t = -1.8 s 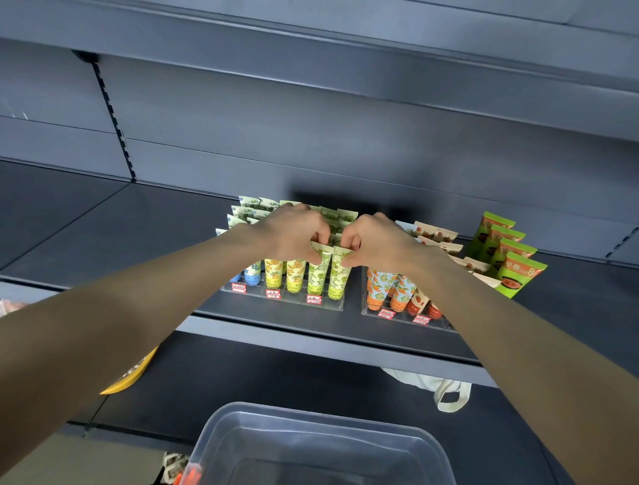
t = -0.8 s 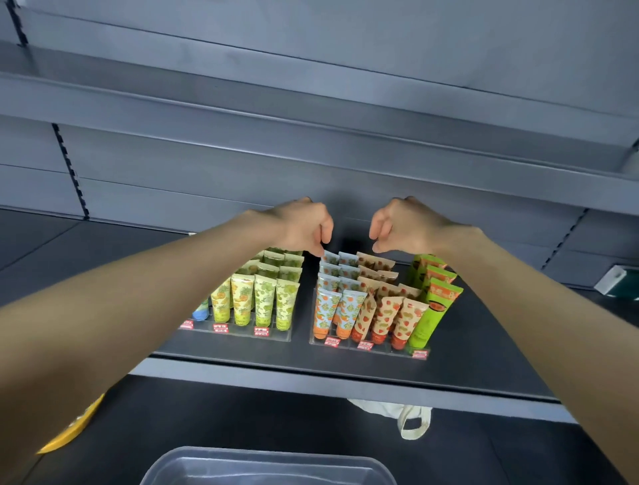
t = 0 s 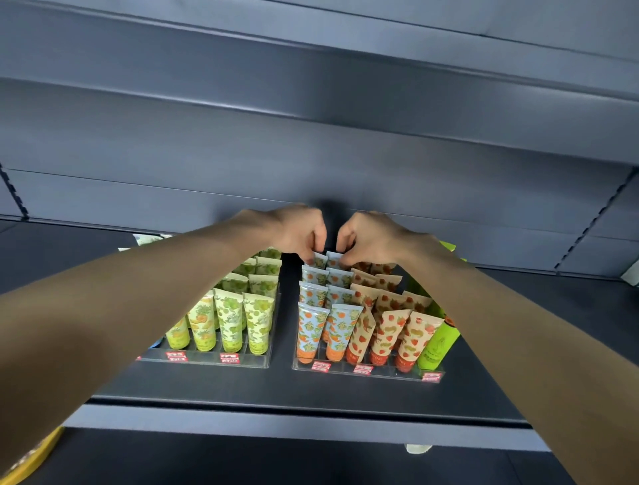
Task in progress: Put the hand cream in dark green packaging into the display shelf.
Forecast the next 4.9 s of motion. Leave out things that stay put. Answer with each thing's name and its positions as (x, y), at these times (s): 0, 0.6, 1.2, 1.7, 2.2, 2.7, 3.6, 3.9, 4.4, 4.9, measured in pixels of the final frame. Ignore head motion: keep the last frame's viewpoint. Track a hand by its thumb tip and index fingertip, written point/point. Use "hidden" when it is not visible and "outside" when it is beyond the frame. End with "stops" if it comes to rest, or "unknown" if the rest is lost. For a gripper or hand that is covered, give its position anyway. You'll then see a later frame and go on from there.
left hand: (316, 260)/(320, 253) (317, 257)/(316, 254) (320, 252)/(320, 251) (318, 241)/(321, 237) (316, 275)/(316, 270) (316, 273)/(310, 270) (320, 279)/(320, 273) (316, 291)/(314, 285) (313, 296)/(306, 292) (314, 287)/(307, 288)
right hand: (339, 262)/(334, 254) (340, 259)/(336, 257) (342, 258)/(336, 256) (343, 252)/(339, 242) (336, 277)/(332, 275) (337, 274)/(330, 272) (334, 283)/(334, 274) (334, 293)/(330, 284) stops

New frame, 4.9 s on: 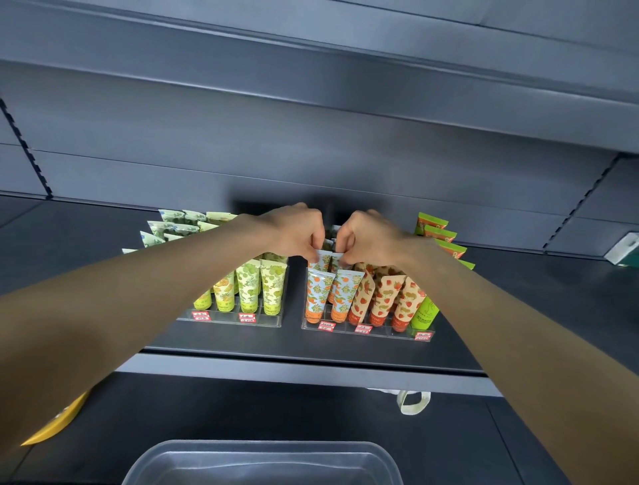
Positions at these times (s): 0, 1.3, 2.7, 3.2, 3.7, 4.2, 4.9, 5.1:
left hand: (322, 256)/(315, 257) (323, 237)/(322, 238) (327, 230)/(327, 230) (325, 285)/(323, 272) stops
right hand: (338, 260)/(334, 255) (341, 242)/(338, 241) (345, 239)/(343, 237) (346, 285)/(340, 270) stops

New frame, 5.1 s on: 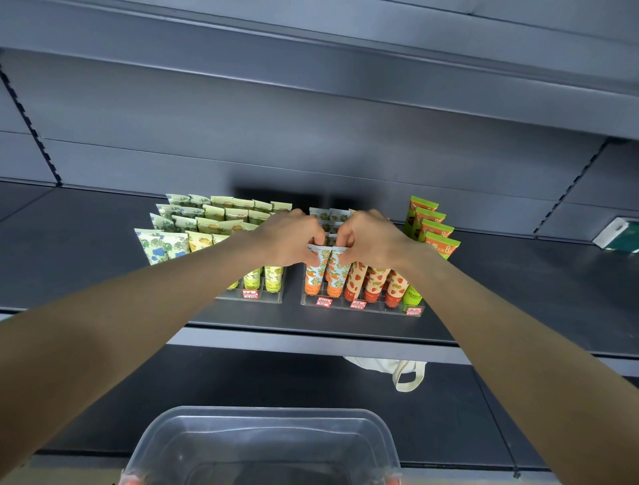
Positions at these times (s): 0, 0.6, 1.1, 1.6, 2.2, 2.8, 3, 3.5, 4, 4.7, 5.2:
left hand: (324, 258)/(319, 249) (323, 258)/(318, 249) (322, 253)/(320, 243) (340, 214)/(340, 204) (364, 213)/(364, 206) (364, 213)/(362, 215) (363, 212)/(362, 215) (364, 214)/(363, 216) (365, 213)/(364, 213) (362, 226)/(368, 221) (363, 225)/(365, 227)
right hand: (340, 260)/(335, 252) (340, 260)/(336, 252) (340, 261)/(334, 252) (376, 220)/(371, 212) (379, 222)/(383, 207) (379, 220)/(383, 215) (378, 223)/(383, 217) (377, 221)/(382, 216) (378, 223)/(383, 216) (379, 234)/(376, 226) (380, 232)/(381, 228)

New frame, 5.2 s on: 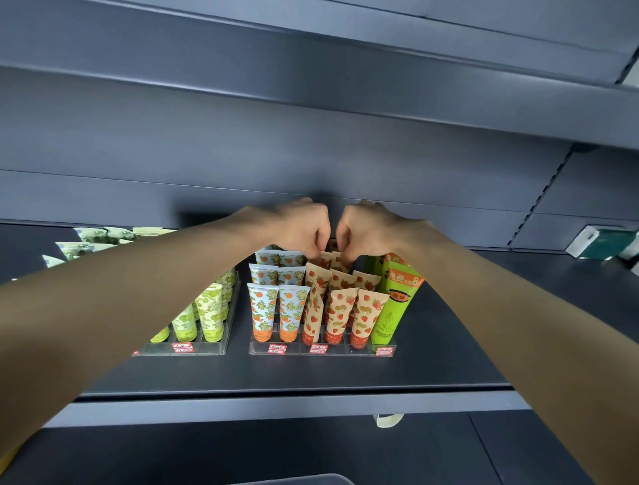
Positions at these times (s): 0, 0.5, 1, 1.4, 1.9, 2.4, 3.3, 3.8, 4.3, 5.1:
left hand: (320, 254)/(322, 256) (320, 250)/(321, 256) (323, 253)/(322, 257) (321, 251)/(322, 255) (322, 251)/(324, 255) (324, 252)/(327, 248) (324, 277)/(324, 272) (325, 274)/(322, 271) (324, 273)/(323, 270) (324, 285)/(328, 270)
right hand: (340, 261)/(341, 256) (343, 260)/(343, 256) (341, 262)/(344, 256) (342, 261)/(344, 256) (343, 257)/(343, 254) (339, 262)/(342, 252) (338, 270)/(336, 267) (340, 272)/(340, 269) (342, 271)/(342, 269) (342, 279)/(340, 267)

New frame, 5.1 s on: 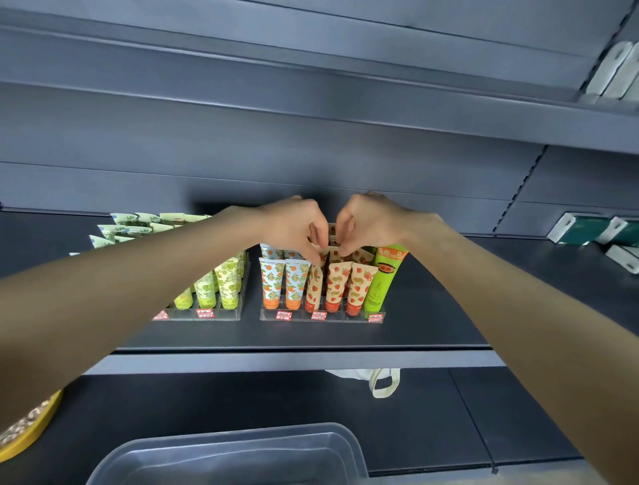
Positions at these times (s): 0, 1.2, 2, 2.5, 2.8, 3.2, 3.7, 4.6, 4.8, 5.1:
left hand: (323, 258)/(327, 247) (323, 270)/(318, 265) (325, 270)/(320, 264) (322, 270)/(319, 265) (320, 268)/(316, 264) (323, 269)/(319, 264) (331, 256)/(330, 248) (367, 247)/(367, 243) (374, 252)/(368, 250) (374, 252)/(367, 251)
right hand: (338, 253)/(336, 243) (339, 270)/(340, 265) (340, 269)/(340, 262) (341, 269)/(342, 265) (341, 267)/(341, 263) (341, 266)/(341, 260) (355, 251)/(353, 242) (385, 260)/(386, 245) (389, 258)/(390, 245) (391, 258)/(390, 247)

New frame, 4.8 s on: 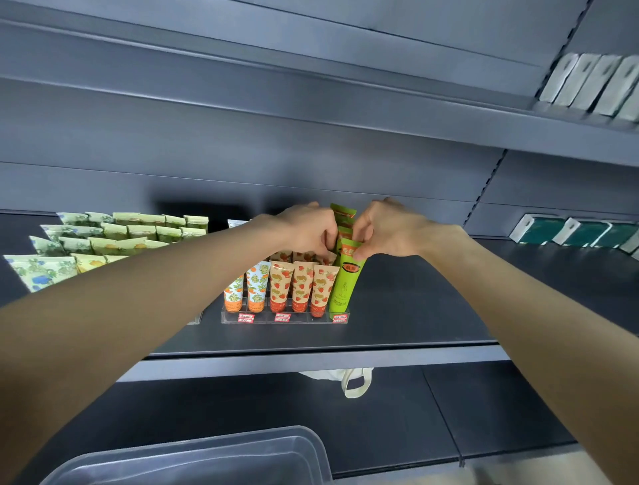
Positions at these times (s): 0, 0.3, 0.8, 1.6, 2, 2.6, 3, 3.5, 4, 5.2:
left hand: (337, 252)/(331, 250) (337, 252)/(330, 251) (334, 250)/(329, 250) (327, 241)/(325, 238) (333, 222)/(336, 215) (341, 224)/(342, 223) (340, 226)/(341, 225) (342, 224)/(343, 225) (340, 225)/(342, 225) (340, 206)/(340, 205)
right hand: (350, 258)/(351, 245) (352, 258)/(351, 247) (348, 258)/(348, 246) (344, 250)/(351, 245) (360, 232)/(362, 225) (357, 236)/(359, 235) (357, 234)/(359, 233) (358, 233)/(359, 233) (356, 232)/(360, 233) (351, 222)/(354, 221)

